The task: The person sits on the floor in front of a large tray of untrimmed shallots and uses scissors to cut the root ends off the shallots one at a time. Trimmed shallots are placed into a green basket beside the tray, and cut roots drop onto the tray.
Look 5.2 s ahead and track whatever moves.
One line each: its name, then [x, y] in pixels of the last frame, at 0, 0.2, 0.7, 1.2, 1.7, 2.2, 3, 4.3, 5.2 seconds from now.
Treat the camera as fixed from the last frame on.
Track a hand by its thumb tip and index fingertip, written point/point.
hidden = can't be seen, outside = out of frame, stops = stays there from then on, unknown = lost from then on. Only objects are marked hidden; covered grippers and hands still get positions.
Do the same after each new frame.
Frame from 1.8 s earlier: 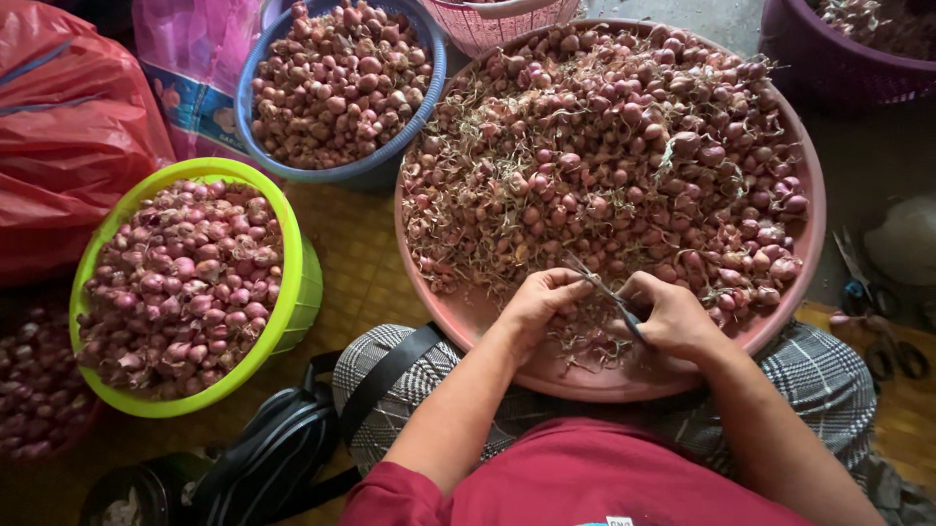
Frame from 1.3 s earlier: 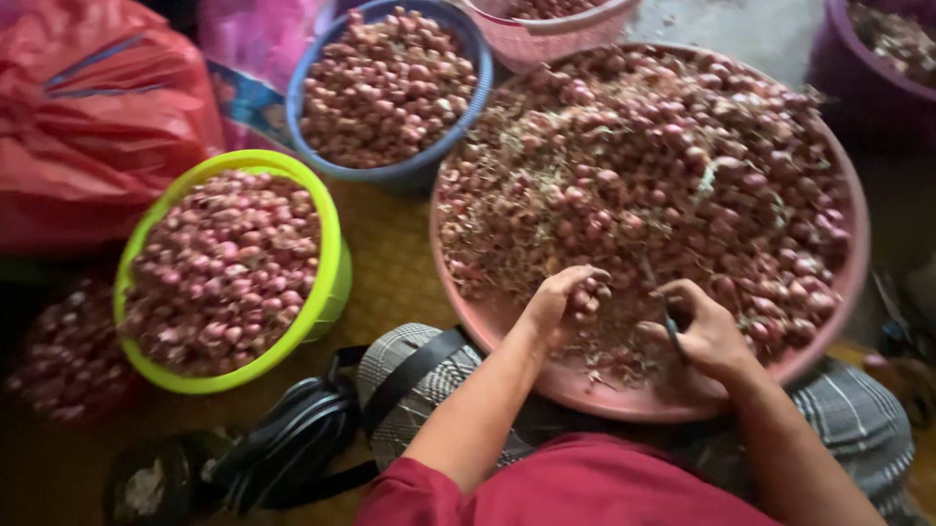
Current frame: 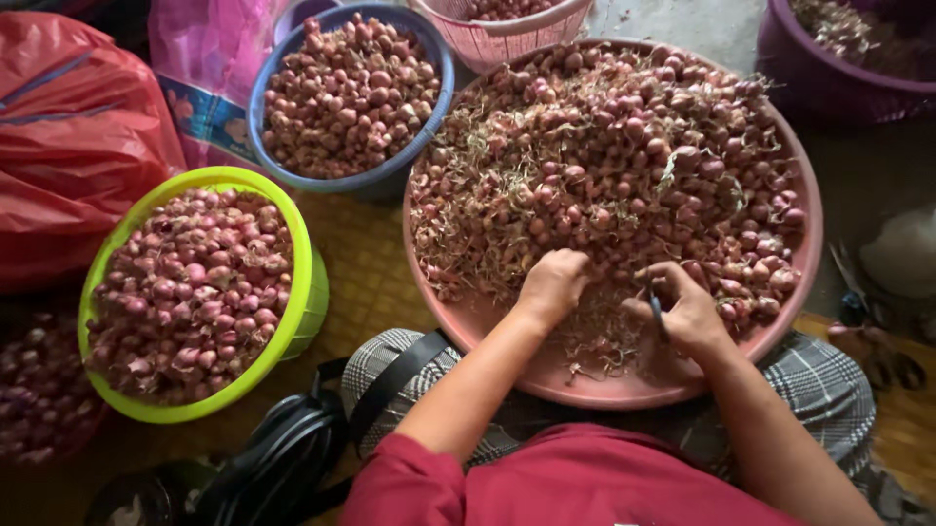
black-handled scissors: [652, 297] [617, 305] [611, 312] [640, 290] [646, 297] [638, 285] [628, 296] [646, 292] [631, 302]
handful of small red shallots: [582, 275] [568, 276] [572, 294] [561, 284] [572, 278] [582, 272] [577, 286] hidden [567, 281]
left hand: [585, 277]/[586, 266] [577, 277]/[572, 266] [576, 295]/[578, 286] [558, 268]/[567, 258] [571, 288]/[593, 277] [593, 271]/[588, 263] [585, 280]/[587, 275] [569, 256]/[563, 254] [578, 283]/[571, 273]
right hand: [625, 306]/[638, 278] [606, 331]/[621, 299] [608, 336]/[618, 316] [614, 308]/[632, 277] [625, 294]/[643, 268] [618, 307]/[638, 273] [615, 319]/[632, 298] [623, 303]/[639, 277] [612, 320]/[632, 290]

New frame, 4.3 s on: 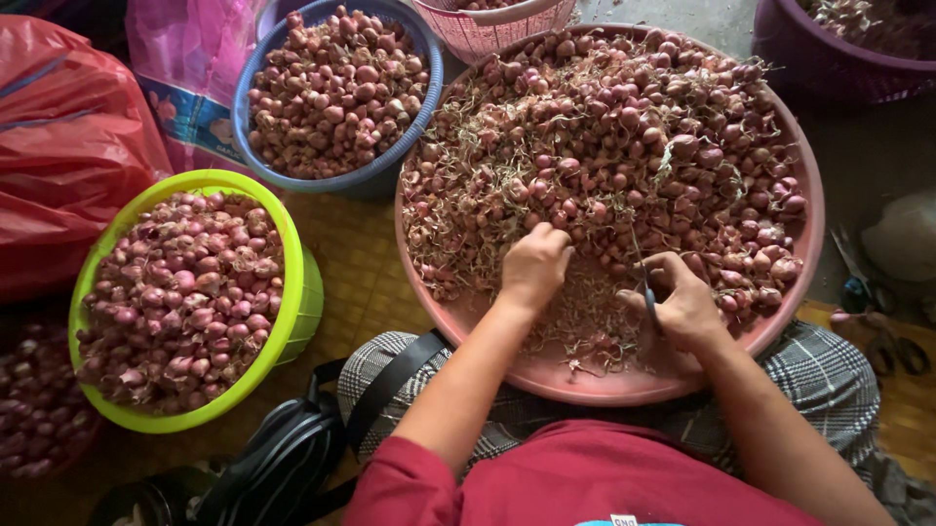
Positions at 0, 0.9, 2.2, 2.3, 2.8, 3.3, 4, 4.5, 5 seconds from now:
black-handled scissors: [645, 285] [630, 295] [613, 301] [613, 303] [633, 307] [631, 292] [634, 304] [641, 291] [629, 287]
left hand: [566, 250]/[560, 248] [576, 277]/[569, 267] [565, 259]/[563, 252] [573, 266]/[571, 261] [569, 270]/[566, 264] [580, 267]/[572, 258] [570, 269]/[568, 263] [557, 306]/[559, 295] [576, 299]/[578, 293]
right hand: [622, 297]/[638, 269] [611, 315]/[631, 283] [602, 330]/[619, 301] [599, 328]/[616, 301] [609, 316]/[623, 297] [612, 313]/[629, 286] [612, 315]/[628, 293] [616, 306]/[633, 276] [611, 313]/[625, 280]

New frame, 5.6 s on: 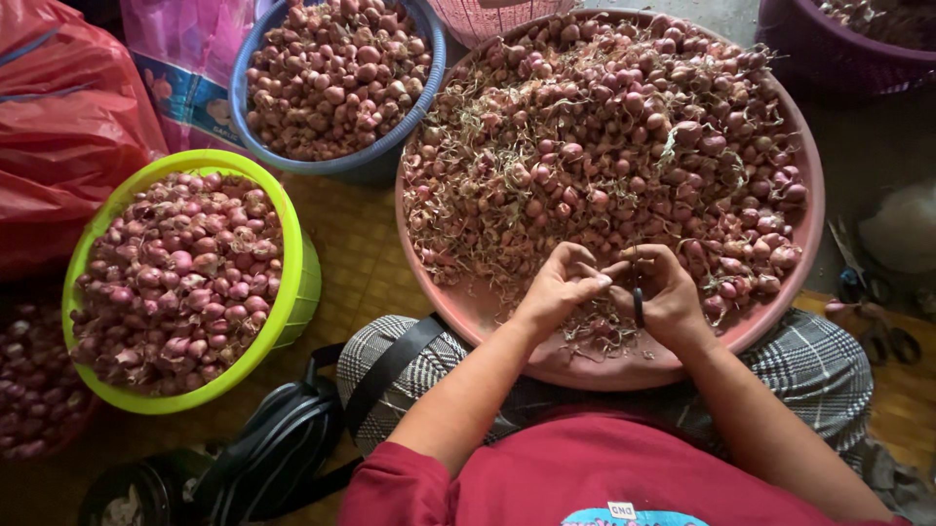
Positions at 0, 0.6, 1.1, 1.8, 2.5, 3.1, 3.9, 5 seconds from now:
black-handled scissors: [638, 292] [610, 285] [611, 251] [607, 258] [622, 282] [627, 288] [626, 282] [647, 273]
handful of small red shallots: [595, 279] [578, 275] [566, 273] [588, 268] [578, 268] [572, 266] [570, 266] [521, 20]
left hand: [602, 280]/[594, 261] [584, 278]/[586, 270] [568, 255]/[572, 251] [592, 263]/[596, 261] [585, 263]/[589, 254] [579, 262]/[577, 248] [573, 259]/[575, 248] outside
right hand: [614, 295]/[626, 255] [609, 316]/[626, 282] [624, 265]/[629, 234] [597, 272]/[609, 238] [608, 304]/[631, 287] [623, 322]/[641, 295] [618, 313]/[635, 294] [624, 286]/[632, 261]

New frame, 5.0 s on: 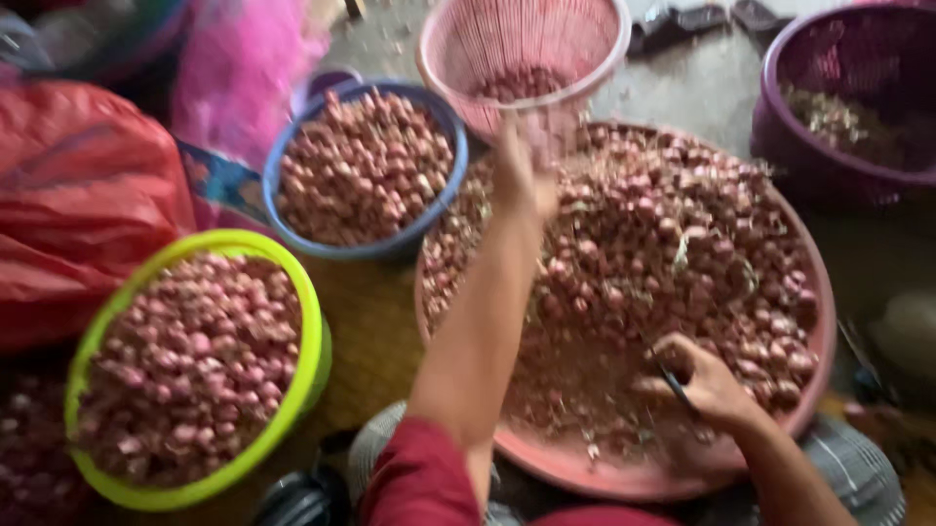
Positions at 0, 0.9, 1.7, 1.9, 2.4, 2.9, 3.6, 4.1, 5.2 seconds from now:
black-handled scissors: [665, 376] [663, 377] [656, 398] [641, 396] [623, 397] [653, 391] [634, 397] [643, 384] [676, 361]
handful of small red shallots: hidden [600, 349] [593, 374] [582, 368] [598, 376] [600, 377] [602, 377] [586, 314] [624, 378]
left hand: [501, 106]/[531, 110] [605, 352]/[600, 341] [593, 371]/[595, 357] [583, 362]/[577, 350] [599, 376]/[594, 365] [602, 367]/[595, 355] [614, 382]/[609, 373] [586, 316]/[577, 307] [627, 384]/[629, 379]
right hand: [643, 388]/[649, 361] [645, 404]/[666, 372] [630, 408]/[644, 375] [621, 421]/[633, 385] [611, 424]/[628, 403] [632, 410]/[652, 387] [629, 428]/[647, 402] [630, 412]/[651, 391] [640, 372]/[656, 348]

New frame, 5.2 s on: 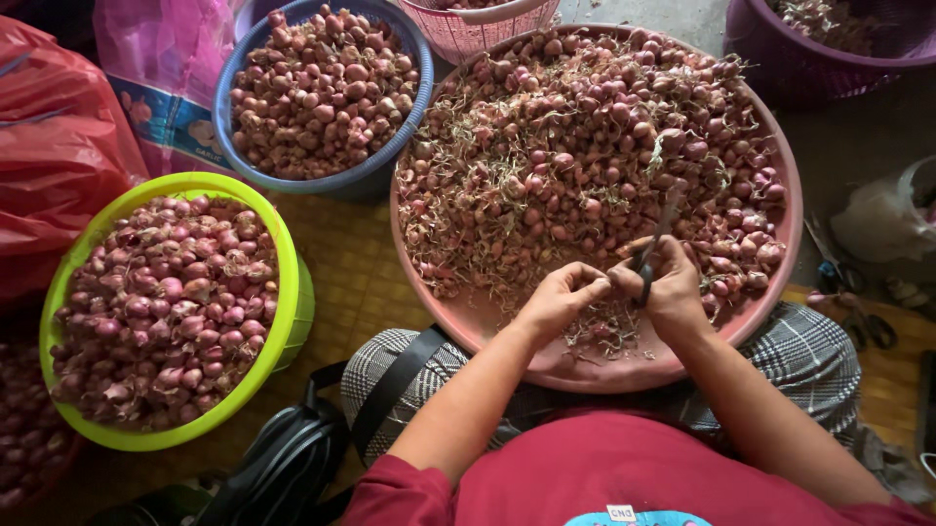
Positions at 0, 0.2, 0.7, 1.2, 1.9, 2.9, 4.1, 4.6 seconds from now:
black-handled scissors: [651, 256] [637, 275] [624, 290] [613, 296] [583, 197] [633, 254] [610, 302] [625, 306]
handful of small red shallots: [603, 281] [589, 275] [588, 278] [571, 275] [558, 271] [574, 274] [571, 282] [571, 291]
left hand: [606, 284]/[607, 281] [596, 279]/[591, 268] [597, 282]/[590, 270] [568, 256]/[564, 257] [559, 245]/[558, 258] [578, 269]/[585, 269] [560, 258]/[571, 268] [563, 268]/[567, 282]
right hand: [617, 269]/[632, 246] [616, 295]/[636, 259] [617, 316]/[634, 302] [600, 324]/[614, 299] [588, 214]/[598, 183] [607, 262]/[624, 227] [608, 335]/[620, 298] [605, 320]/[618, 296]

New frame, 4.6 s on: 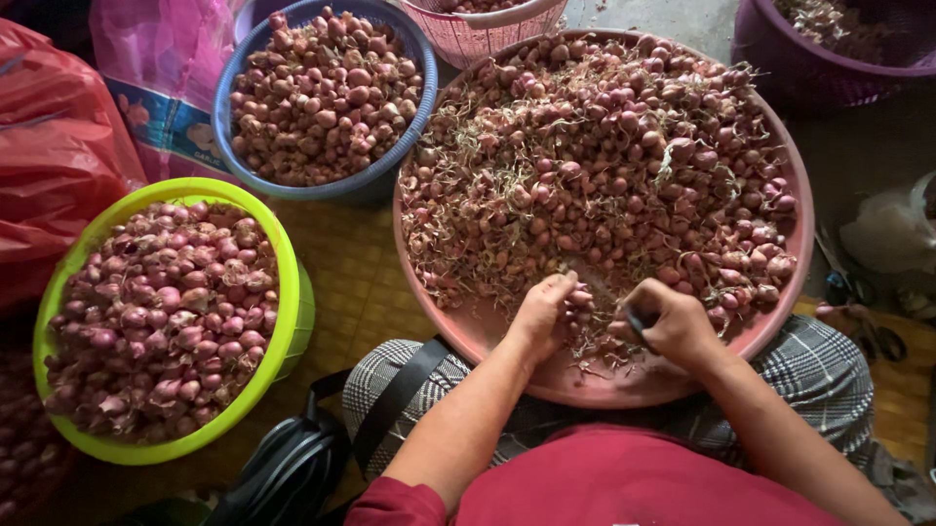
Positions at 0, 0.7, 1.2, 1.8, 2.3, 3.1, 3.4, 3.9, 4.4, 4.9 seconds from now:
black-handled scissors: [632, 317] [635, 290] [613, 300] [617, 309] [653, 276] [610, 279] [621, 279] [628, 273] [631, 314] [568, 248]
handful of small red shallots: [576, 301] [605, 284] [585, 289] [583, 288] [564, 291] [585, 283] [587, 286] [571, 281] [562, 279] [547, 278]
left hand: [569, 278]/[573, 291] [604, 277]/[592, 279] [600, 293]/[601, 285] [594, 278]/[592, 279] [573, 269]/[575, 268] [585, 273]/[587, 275] [588, 279]/[589, 277] [586, 276]/[583, 270] [583, 275]/[578, 268] [549, 251]/[549, 255]
right hand: [612, 332]/[625, 307] [612, 302]/[626, 269] [613, 307]/[613, 281] [601, 335]/[617, 304] [633, 301]/[651, 275] [596, 289]/[610, 258] [601, 288]/[615, 258] [605, 299]/[628, 262] [606, 321]/[620, 304] [593, 259]/[589, 235]

